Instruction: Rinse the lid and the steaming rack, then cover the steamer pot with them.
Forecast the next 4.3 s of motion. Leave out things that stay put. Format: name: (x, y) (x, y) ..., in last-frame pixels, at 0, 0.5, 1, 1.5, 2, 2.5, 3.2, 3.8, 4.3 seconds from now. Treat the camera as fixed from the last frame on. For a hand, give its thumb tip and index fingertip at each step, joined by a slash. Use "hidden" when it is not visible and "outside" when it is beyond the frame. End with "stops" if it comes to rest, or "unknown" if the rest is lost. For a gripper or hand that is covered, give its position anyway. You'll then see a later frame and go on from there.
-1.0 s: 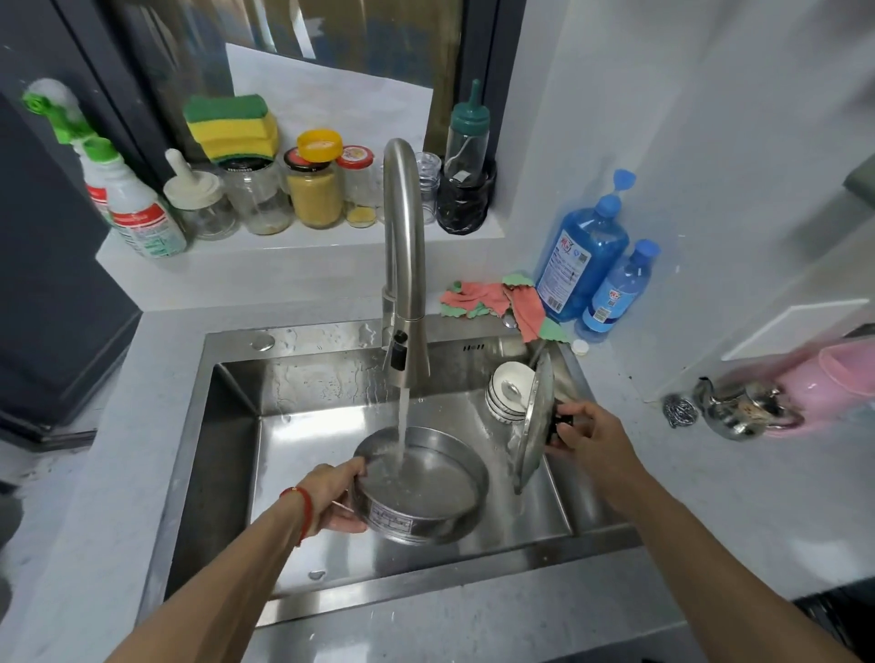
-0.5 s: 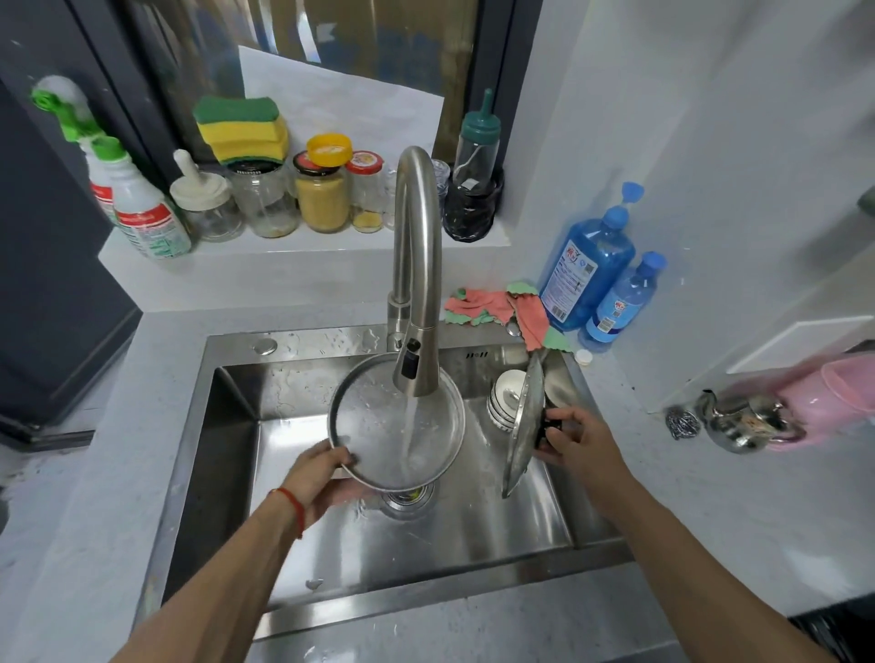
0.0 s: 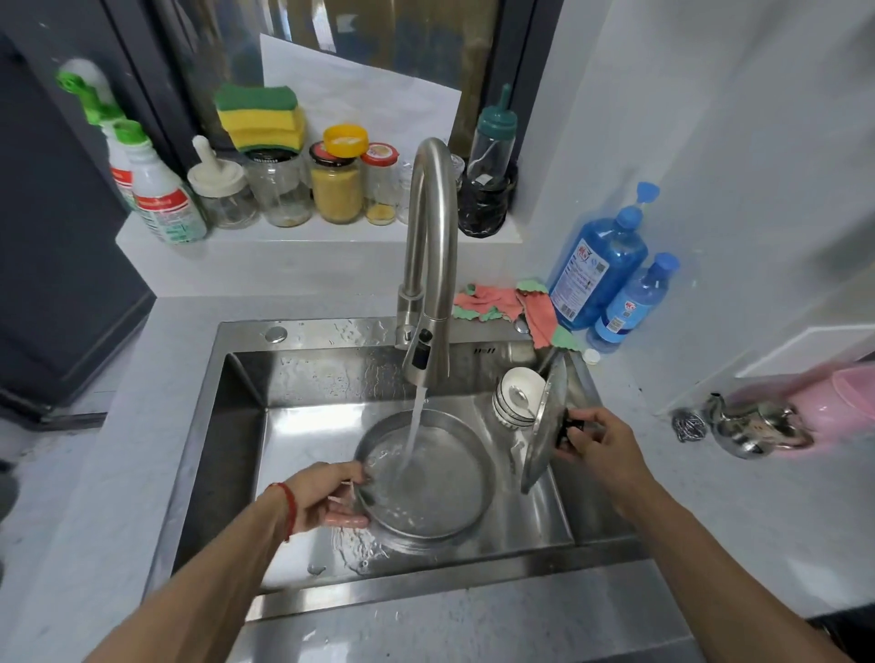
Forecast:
round steel steaming rack: (424, 478) (373, 447) (418, 439) (337, 389) (317, 439) (315, 470) (262, 515) (262, 485) (276, 461)
glass lid with black knob: (545, 422) (522, 424) (531, 419) (518, 424) (552, 438) (537, 434) (246, 513) (245, 471) (258, 444)
left hand: (369, 487)/(368, 492) (323, 486)/(328, 479) (371, 468)/(375, 469) (338, 448)/(304, 417) (334, 502)/(288, 478) (281, 484)/(263, 501) (176, 506)/(221, 498) (162, 480)/(209, 471) (184, 468)/(228, 457)
right hand: (572, 433)/(569, 422) (548, 435)/(545, 423) (557, 432)/(553, 419) (542, 436)/(538, 422) (574, 453)/(570, 435) (565, 432)/(560, 416) (248, 485)/(252, 464) (236, 451)/(237, 416) (240, 430)/(236, 392)

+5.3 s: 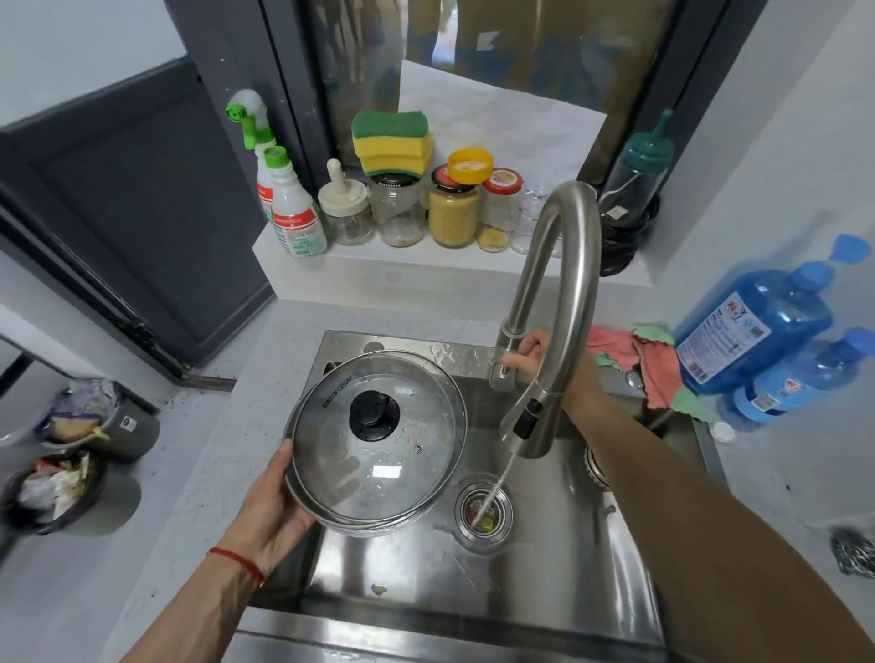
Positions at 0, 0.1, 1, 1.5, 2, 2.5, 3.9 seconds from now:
round steel steaming rack: (377, 448) (379, 449) (489, 607) outside outside outside outside
glass lid with black knob: (377, 437) (379, 438) (493, 587) outside outside hidden outside
steel faucet handle: (505, 369) (505, 370) (575, 423) (646, 477) hidden hidden hidden
left hand: (299, 441)/(336, 440) (299, 442)/(336, 439) (398, 531)/(430, 538) (769, 615)/(795, 641) outside outside outside
right hand: (507, 354)/(528, 364) (507, 356)/(526, 365) (590, 567)/(578, 537) outside unknown

